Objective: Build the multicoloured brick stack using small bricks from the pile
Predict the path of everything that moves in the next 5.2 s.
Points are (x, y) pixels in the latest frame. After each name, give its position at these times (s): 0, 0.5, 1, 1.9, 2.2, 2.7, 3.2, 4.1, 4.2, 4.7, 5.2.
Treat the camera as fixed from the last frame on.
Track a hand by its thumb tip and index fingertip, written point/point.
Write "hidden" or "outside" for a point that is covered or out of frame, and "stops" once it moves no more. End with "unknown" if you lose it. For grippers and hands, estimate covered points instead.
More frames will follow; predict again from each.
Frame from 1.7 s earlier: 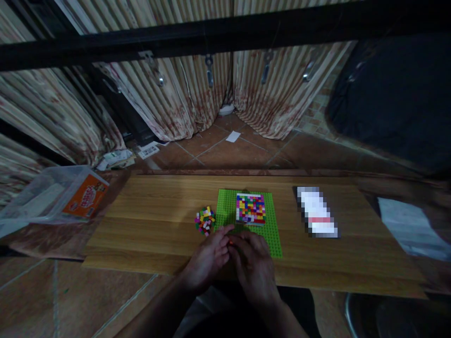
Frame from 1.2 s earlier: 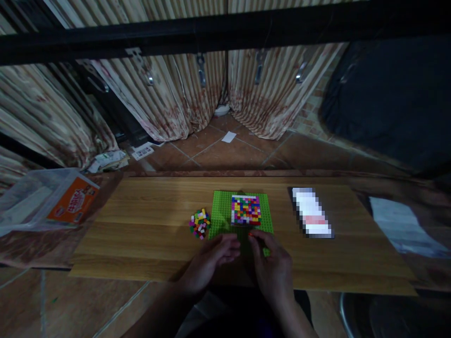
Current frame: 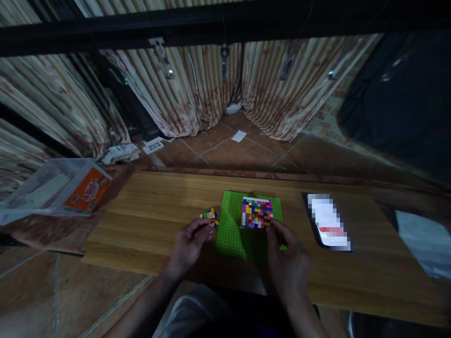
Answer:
small orange-yellow brick: hidden hidden hidden hidden hidden (211, 214) (211, 214) (248, 237) (253, 241) (267, 229) (268, 225)
left hand: (214, 226)/(213, 223) (220, 236)/(215, 208) (212, 242)/(207, 209) (204, 233)/(211, 213) (199, 230)/(207, 213) (197, 226)/(206, 219) (198, 226)/(204, 210) (249, 239)/(248, 247) (252, 243)/(252, 251) (247, 236)/(243, 245) (245, 231)/(242, 236)
right hand: (271, 229)/(270, 221) (264, 222)/(271, 225) (235, 240)/(228, 228) (215, 227)/(207, 216) (217, 224)/(209, 214) (215, 216)/(210, 212) (209, 216)/(206, 215) (250, 241)/(244, 234) (255, 246)/(247, 240) (269, 231)/(265, 227) (265, 226)/(269, 223)

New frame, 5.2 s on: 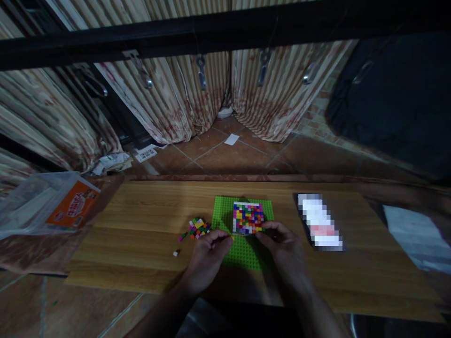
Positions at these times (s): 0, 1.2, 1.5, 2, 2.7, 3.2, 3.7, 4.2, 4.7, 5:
small yellow brick: (233, 238) (250, 257) (264, 241) (261, 232) (262, 228) (257, 230) stops
small white brick: hidden hidden hidden hidden hidden hidden hidden hidden (213, 247) (264, 238)
left hand: (235, 238)/(233, 244) (248, 253)/(247, 269) (239, 246)/(236, 259) (239, 245)/(234, 255) (227, 244)/(224, 251) (222, 241)/(220, 247) (195, 247)/(196, 248) (182, 254)/(184, 249) (173, 255)/(180, 248) (179, 249)/(184, 247)
right hand: (256, 232)/(260, 228) (254, 261)/(250, 257) (266, 245)/(263, 243) (262, 235)/(260, 234) (263, 227)/(265, 227) (261, 229)/(262, 231) (245, 247)/(241, 245) (210, 232)/(210, 231) (216, 248)/(211, 248) (266, 243)/(264, 240)

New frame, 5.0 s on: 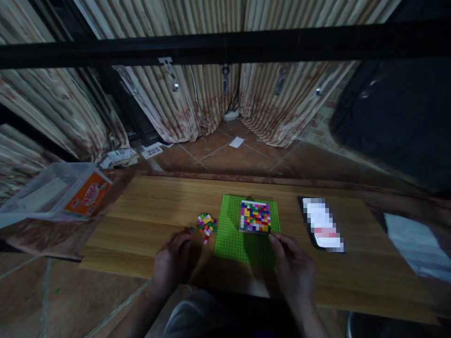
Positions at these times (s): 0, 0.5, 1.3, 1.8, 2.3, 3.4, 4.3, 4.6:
small white brick: (270, 235) (270, 228) (269, 227) (272, 225) hidden hidden hidden hidden
small white brick: hidden hidden (207, 237) (214, 231) (243, 197) (243, 200) (241, 197) (239, 197)
left hand: (188, 241)/(192, 240) (202, 240)/(204, 238) (211, 240)/(211, 237) (216, 231)/(217, 228) (243, 196)/(249, 198) (244, 199)/(245, 202) (228, 196)/(235, 197) (203, 209)/(209, 207)
right hand: (272, 239)/(270, 237) (269, 229)/(271, 231) (267, 225)/(270, 230) (275, 223)/(272, 227) (274, 207)/(271, 209) (260, 196)/(257, 199) (258, 190)/(252, 191) (241, 201)/(236, 201)

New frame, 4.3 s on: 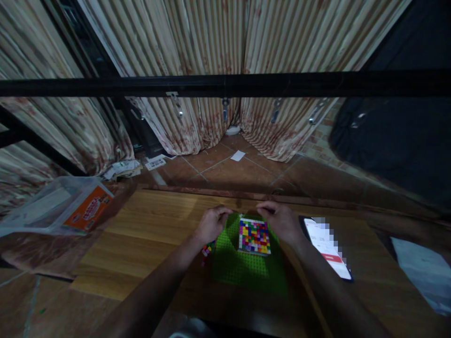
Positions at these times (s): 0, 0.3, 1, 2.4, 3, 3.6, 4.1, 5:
small white brick: (241, 216) (240, 215) (262, 223) (239, 220) (239, 219) stops
left hand: (228, 214)/(235, 215) (202, 227)/(208, 224) (201, 240)/(207, 237) (200, 240)/(207, 238) (200, 241)/(207, 238) (200, 241)/(207, 236) (210, 253)/(212, 232) (210, 254)/(210, 234)
right hand: (258, 209)/(252, 210) (241, 219)/(236, 219) (266, 223)/(260, 220) (242, 219)/(241, 227) (241, 220)/(239, 226) (223, 242)/(214, 241) (217, 246)/(211, 246) (214, 251)/(211, 251)

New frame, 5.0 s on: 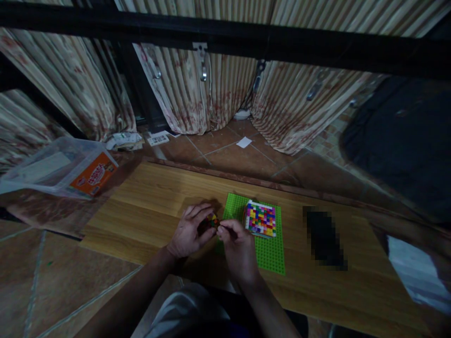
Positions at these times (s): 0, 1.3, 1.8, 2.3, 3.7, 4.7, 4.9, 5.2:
small dark green brick: (218, 226) (238, 232) (271, 213) (253, 202) (252, 204) hidden hidden hidden
small green brick: hidden hidden (224, 229) (224, 225) hidden hidden hidden (255, 206)
left hand: (215, 231)/(216, 212) (232, 236)/(239, 234) (221, 231)/(226, 229) (220, 227)/(225, 225) (232, 241)/(240, 240) (252, 201)/(255, 205) stops
right hand: (221, 227)/(218, 228) (243, 239)/(235, 229) (275, 216)/(267, 215) (254, 202)/(252, 201) (252, 204)/(249, 203) (270, 204)/(264, 201) (269, 203)/(262, 201) (262, 202)/(256, 200)

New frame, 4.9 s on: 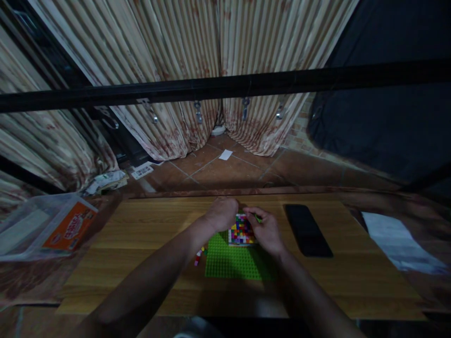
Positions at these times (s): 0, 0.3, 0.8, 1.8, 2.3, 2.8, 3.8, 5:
small red brick: hidden hidden hidden hidden hidden hidden (218, 249) (241, 215)
left hand: (232, 213)/(237, 216) (233, 214)/(236, 218) (233, 218)/(240, 210) (196, 261)/(201, 260) (201, 258)/(205, 257) (198, 259)/(205, 256) (216, 251)/(218, 240) (220, 251)/(221, 251)
right hand: (246, 212)/(241, 211) (240, 213)/(235, 212) (249, 211)/(245, 209) (208, 254)/(203, 255) (249, 219)/(242, 214) (239, 214)/(234, 218) (226, 250)/(219, 243) (242, 213)/(238, 215)

